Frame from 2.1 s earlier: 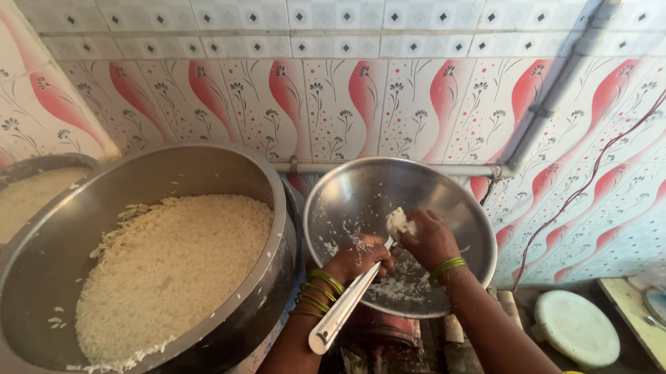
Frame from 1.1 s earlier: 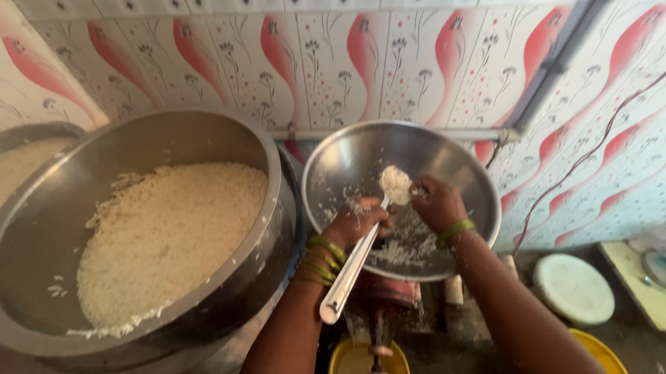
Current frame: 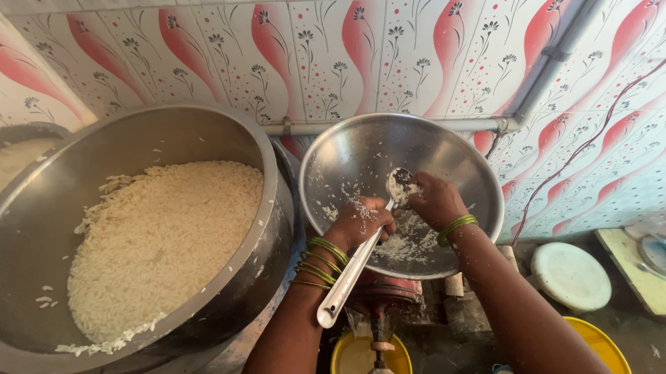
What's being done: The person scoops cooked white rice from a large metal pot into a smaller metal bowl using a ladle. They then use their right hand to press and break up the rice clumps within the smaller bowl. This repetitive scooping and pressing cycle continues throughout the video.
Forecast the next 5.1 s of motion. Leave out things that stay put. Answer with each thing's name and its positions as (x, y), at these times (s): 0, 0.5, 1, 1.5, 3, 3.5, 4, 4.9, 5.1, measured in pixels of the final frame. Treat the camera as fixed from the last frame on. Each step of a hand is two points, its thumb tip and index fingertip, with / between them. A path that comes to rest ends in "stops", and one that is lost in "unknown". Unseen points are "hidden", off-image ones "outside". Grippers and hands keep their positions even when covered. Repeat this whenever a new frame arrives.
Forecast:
long-handled steel ladle: (365, 247) (367, 246) (367, 248) (367, 248) (458, 187) (167, 173) (192, 257) (295, 161) (378, 180)
left hand: (390, 219)/(392, 225) (390, 215)/(391, 225) (393, 217)/(390, 226) (388, 216)/(389, 223) (348, 203)/(349, 209) (354, 207)/(356, 210) (360, 205)/(362, 193) (359, 219)/(351, 203) (366, 210)/(353, 176)
right hand: (414, 196)/(412, 187) (415, 196)/(415, 187) (414, 195)/(410, 187) (413, 199)/(416, 196) (440, 200)/(441, 198) (212, 147)/(219, 147) (206, 263)/(208, 248) (330, 168)/(331, 181) (392, 192)/(385, 189)

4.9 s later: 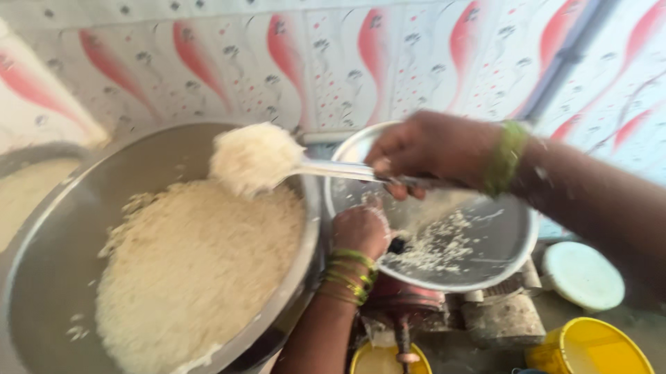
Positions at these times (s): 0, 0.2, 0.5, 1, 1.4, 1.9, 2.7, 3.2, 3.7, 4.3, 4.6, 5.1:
long-handled steel ladle: (338, 169) (412, 185) (409, 240) (390, 258) (390, 254) (394, 251) (394, 252) (392, 254) stops
left hand: (383, 226)/(372, 211) (392, 216)/(374, 184) (399, 206)/(403, 213) (415, 225)/(416, 231) (414, 222)/(419, 228) (421, 218)/(421, 224) (420, 225)/(419, 229) (419, 228)/(416, 231) (419, 225)/(417, 228) (417, 224)/(412, 233) (420, 231)/(416, 236) (419, 231)/(416, 233)
right hand: (376, 174)/(374, 187) (428, 196)/(418, 194) (415, 234)/(404, 234) (426, 196)/(432, 179) (450, 191)/(444, 184) (453, 191)/(444, 185) (441, 190)/(442, 179) (444, 194)/(445, 186) (447, 195)/(446, 190) (446, 195)/(446, 192) (428, 205)/(432, 181) (446, 200)/(444, 192)

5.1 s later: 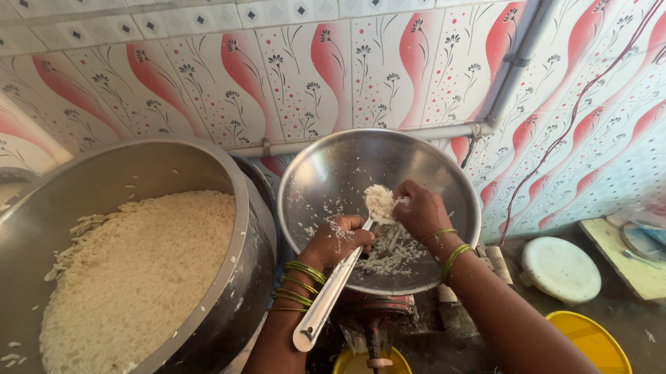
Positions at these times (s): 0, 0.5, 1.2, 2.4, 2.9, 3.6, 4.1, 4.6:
long-handled steel ladle: (348, 264) (348, 263) (348, 269) (347, 269) (346, 263) (346, 245) (386, 204) (407, 207)
left hand: (371, 237)/(371, 239) (370, 235)/(368, 239) (372, 244)/(372, 246) (371, 248)/(373, 240) (366, 239)/(366, 240) (344, 212)/(354, 210) (351, 220)/(344, 215) (336, 211)/(334, 206)
right hand: (401, 205)/(400, 197) (404, 204)/(401, 198) (386, 225)/(390, 208) (379, 220)/(382, 205) (397, 212)/(395, 207) (385, 226)/(376, 227) (393, 215)/(381, 209) (416, 208)/(419, 206)

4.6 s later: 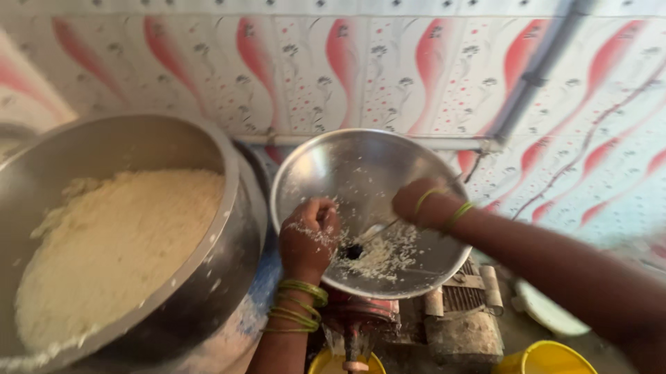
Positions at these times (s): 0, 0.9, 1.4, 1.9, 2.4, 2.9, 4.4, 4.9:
long-handled steel ladle: (404, 215) (431, 142) (169, 191) (125, 266) (127, 246) (319, 185) (342, 251) (341, 250)
left hand: (331, 209)/(329, 204) (332, 220)/(338, 213) (357, 227)/(353, 215) (371, 223)/(362, 200) (358, 229)/(353, 229) (358, 225)/(356, 212) (360, 216)/(371, 215) (359, 215)/(369, 215)
right hand: (413, 217)/(416, 216) (397, 144)/(392, 146) (165, 198)/(179, 198) (128, 282)/(146, 260) (141, 248)/(164, 249) (346, 194)/(337, 201) (398, 195)/(400, 190) (399, 197)/(396, 190)

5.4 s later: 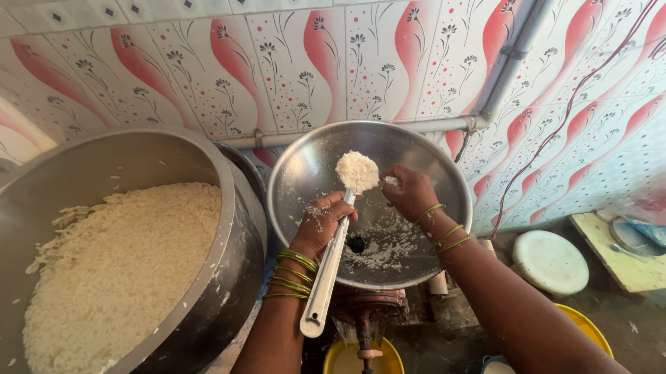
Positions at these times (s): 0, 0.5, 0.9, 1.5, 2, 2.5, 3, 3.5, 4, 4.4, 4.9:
long-handled steel ladle: (336, 242) (339, 244) (338, 245) (340, 249) (339, 247) (339, 248) (341, 251) stops
left hand: (350, 206)/(361, 206) (353, 209)/(363, 206) (352, 209)/(364, 203) (358, 218)/(360, 228) (356, 214)/(359, 223) (357, 215)/(359, 223) (360, 220)/(361, 229) (358, 219)/(360, 226) (357, 217)/(359, 225) (357, 217)/(359, 225) (361, 223)/(362, 227)
right hand: (387, 185)/(384, 178) (390, 191)/(386, 187) (390, 189)/(392, 188) (374, 190)/(380, 169) (391, 181)/(388, 173) (390, 180)/(386, 173) (377, 188)/(379, 170) (387, 188)/(387, 177) (387, 185)/(387, 175) (387, 186)/(387, 178) (370, 199)/(371, 180)

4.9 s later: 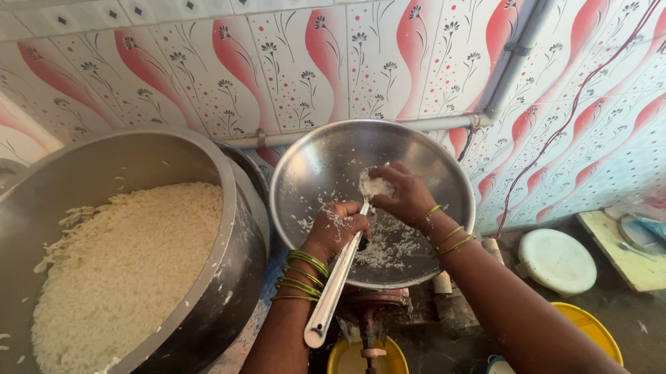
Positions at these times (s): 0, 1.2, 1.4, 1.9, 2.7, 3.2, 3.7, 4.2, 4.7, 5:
long-handled steel ladle: (347, 256) (352, 257) (351, 256) (344, 230) (403, 217) (177, 151) (134, 298) (155, 290) (243, 183) (389, 196)
left hand: (365, 223)/(366, 227) (369, 228)/(368, 233) (368, 225)/(366, 230) (330, 196)/(338, 196) (316, 224)/(322, 224) (326, 221)/(327, 203) (360, 211)/(359, 200) (352, 209)/(355, 196) (333, 216)/(332, 205) (367, 215)/(364, 204)
right hand: (374, 198)/(375, 179) (377, 200)/(376, 184) (384, 199)/(387, 190) (365, 203)/(371, 202) (404, 215)/(412, 213) (177, 170)/(193, 166) (143, 304)/(157, 284) (166, 290)/(184, 278) (289, 187)/(295, 202) (399, 217)/(392, 210)

